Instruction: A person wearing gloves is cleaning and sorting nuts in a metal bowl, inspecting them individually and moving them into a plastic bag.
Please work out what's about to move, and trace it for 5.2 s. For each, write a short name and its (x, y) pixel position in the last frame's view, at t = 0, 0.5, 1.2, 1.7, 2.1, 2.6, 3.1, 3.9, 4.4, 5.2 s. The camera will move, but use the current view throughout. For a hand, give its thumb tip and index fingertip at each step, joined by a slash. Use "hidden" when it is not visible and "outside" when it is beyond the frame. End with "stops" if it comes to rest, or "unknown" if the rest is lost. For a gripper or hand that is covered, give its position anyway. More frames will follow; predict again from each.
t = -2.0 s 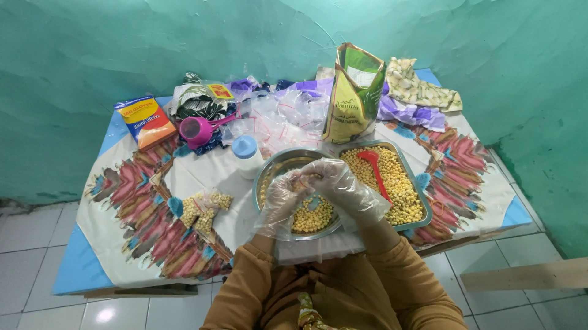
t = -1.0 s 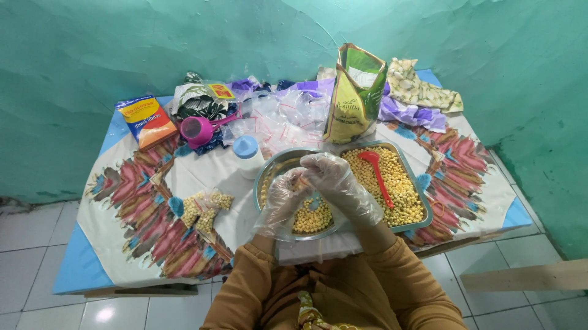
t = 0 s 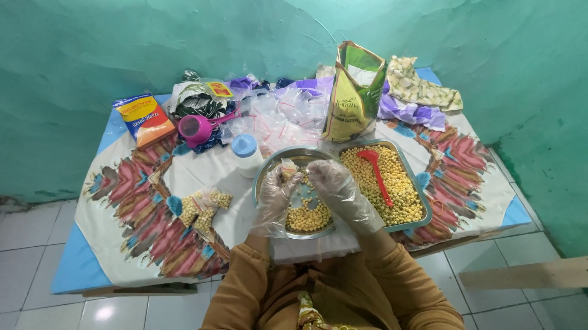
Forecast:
small clear zip bag of nuts: (288, 173) (291, 177) (300, 186) (300, 184) (299, 183) (293, 179) (295, 183) stops
left hand: (304, 174)/(297, 168) (285, 183)/(260, 191) (317, 189)/(311, 181) (306, 198)/(302, 192) (310, 191)/(305, 184) (302, 182)/(298, 165) (303, 173)/(299, 168) (300, 176)/(299, 172) (305, 181)/(301, 175) (305, 177)/(303, 172)
right hand: (309, 177)/(306, 169) (298, 218)/(300, 211) (307, 176)/(301, 171) (310, 176)/(296, 170) (307, 170)/(296, 165) (288, 177)/(289, 174) (301, 171)/(301, 169) (295, 178)/(295, 174) (301, 175)/(303, 175) (300, 176)/(301, 174)

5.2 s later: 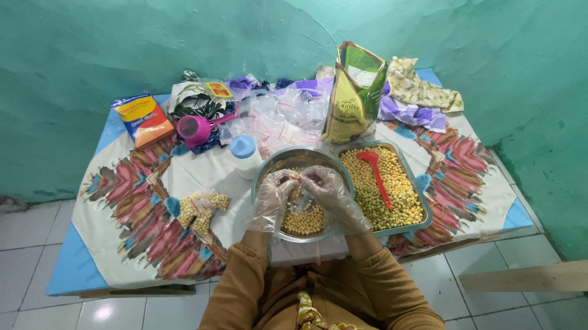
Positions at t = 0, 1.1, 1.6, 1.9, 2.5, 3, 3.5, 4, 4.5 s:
small clear zip bag of nuts: (296, 188) (300, 189) (297, 192) (300, 193) (303, 189) (281, 189) (218, 200) (175, 207) hidden
left hand: (304, 178)/(302, 173) (302, 176)/(299, 175) (299, 182)/(297, 179) (299, 174)/(296, 173) (301, 176)/(300, 178) (278, 174)/(280, 176) (200, 186)/(206, 190) (140, 206)/(144, 199) (181, 211)/(174, 196)
right hand: (299, 178)/(300, 176) (303, 176)/(304, 176) (296, 185)/(299, 181) (301, 178)/(303, 179) (301, 177)/(302, 173) (275, 179)/(275, 177) (216, 198)/(216, 195) (180, 203)/(183, 199) (180, 204)/(179, 205)

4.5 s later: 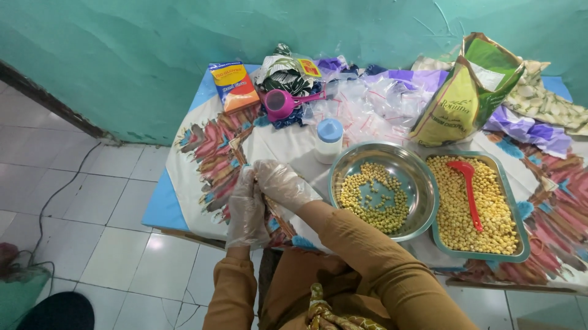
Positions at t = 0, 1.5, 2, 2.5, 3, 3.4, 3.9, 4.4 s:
small clear zip bag: hidden (395, 124) (385, 117) (387, 111) (389, 115) (380, 121) (382, 161) (385, 164)
left hand: (261, 182)/(257, 166) (390, 130)/(382, 131) (385, 117)/(375, 120) (381, 106)/(375, 111) (383, 117)/(372, 104) (386, 125)/(376, 109) (371, 150)/(371, 149) (379, 157)/(375, 149)
right hand: (257, 174)/(256, 174) (399, 139)/(401, 129) (382, 122)/(384, 118) (392, 112)/(389, 110) (403, 109)/(401, 108) (417, 114)/(426, 96) (393, 158)/(395, 142) (396, 161)/(393, 147)

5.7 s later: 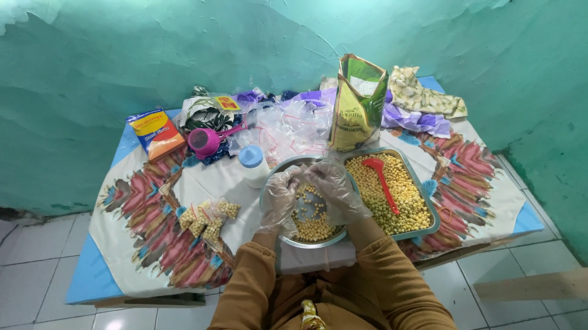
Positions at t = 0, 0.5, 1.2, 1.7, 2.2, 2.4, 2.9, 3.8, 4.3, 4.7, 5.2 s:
small clear zip bag: (304, 178) (301, 181) (305, 184) (305, 188) (306, 188) (305, 187) (289, 179) (287, 178) (288, 181) (296, 185) (296, 185)
left hand: (297, 181)/(300, 170) (299, 183)/(282, 171) (310, 177)/(309, 171) (316, 187)/(313, 181) (320, 187)/(308, 180) (318, 189)/(309, 174) (302, 175)/(294, 166) (299, 176)/(294, 168) (293, 172)/(297, 173) (300, 179)/(298, 185) (298, 174)/(299, 181)
right hand: (306, 175)/(304, 173) (303, 179)/(300, 175) (311, 186)/(300, 180) (300, 190)/(295, 188) (295, 192)/(293, 190) (292, 189)/(293, 188) (306, 178)/(306, 173) (290, 213)/(294, 209) (307, 187)/(300, 177) (296, 187)/(292, 177) (304, 184)/(294, 169)

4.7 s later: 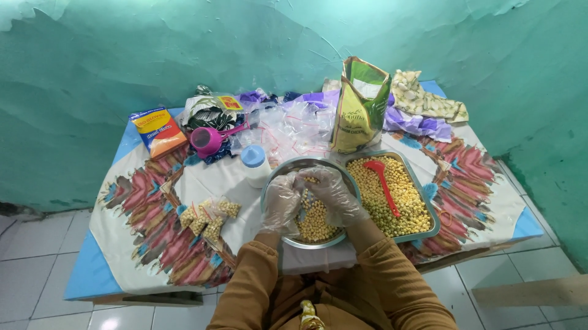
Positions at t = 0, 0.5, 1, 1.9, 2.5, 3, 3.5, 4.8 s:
left hand: (302, 179)/(300, 185) (301, 173)/(302, 181) (305, 180)/(304, 184) (304, 188)/(304, 187) (317, 185)/(309, 173) (309, 174)/(300, 172) (305, 171)/(297, 168) (311, 187)/(307, 181)
right hand: (298, 187)/(294, 176) (306, 183)/(297, 169) (309, 179)/(300, 165) (309, 175)/(308, 161) (303, 177)/(302, 166) (310, 191)/(310, 178) (298, 217)/(294, 200) (309, 180)/(297, 170)

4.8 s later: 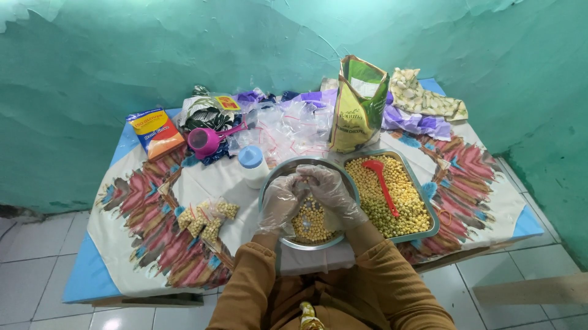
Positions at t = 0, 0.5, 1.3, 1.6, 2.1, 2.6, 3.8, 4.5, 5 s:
small clear zip bag: (299, 187) (290, 182) (286, 181) (287, 182) (297, 187) (297, 187) (284, 177) (290, 180) (297, 186)
left hand: (309, 187)/(305, 181) (299, 172)/(297, 175) (301, 170)/(292, 171) (300, 172)/(295, 174) (301, 180)/(302, 188) (305, 181)/(301, 186) (297, 171)/(291, 171) (297, 171)/(297, 176) (304, 177)/(302, 186)
right hand: (307, 180)/(295, 170) (306, 180)/(303, 177) (295, 216)/(299, 210) (303, 204)/(299, 202) (304, 179)/(300, 172) (307, 181)/(294, 173) (290, 215)/(296, 197) (304, 193)/(298, 185) (303, 184)/(294, 174)

